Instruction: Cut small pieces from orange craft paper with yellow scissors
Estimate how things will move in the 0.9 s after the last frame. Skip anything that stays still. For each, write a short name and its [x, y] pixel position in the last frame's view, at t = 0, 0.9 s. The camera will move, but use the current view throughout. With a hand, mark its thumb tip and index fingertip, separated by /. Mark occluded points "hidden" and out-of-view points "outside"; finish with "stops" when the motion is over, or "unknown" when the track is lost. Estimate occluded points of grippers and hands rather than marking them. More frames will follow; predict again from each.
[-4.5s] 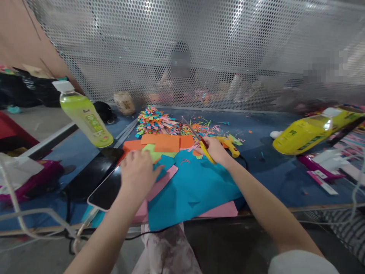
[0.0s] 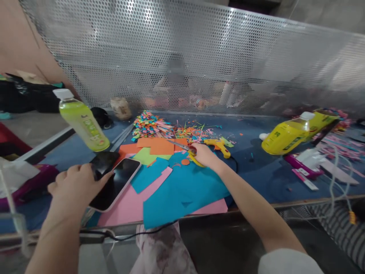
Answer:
yellow-handled scissors: [189, 151] [200, 152]
left hand: [117, 165]/[98, 167] [110, 166]/[82, 161]
right hand: [190, 155]/[189, 151] [200, 155]/[204, 150]

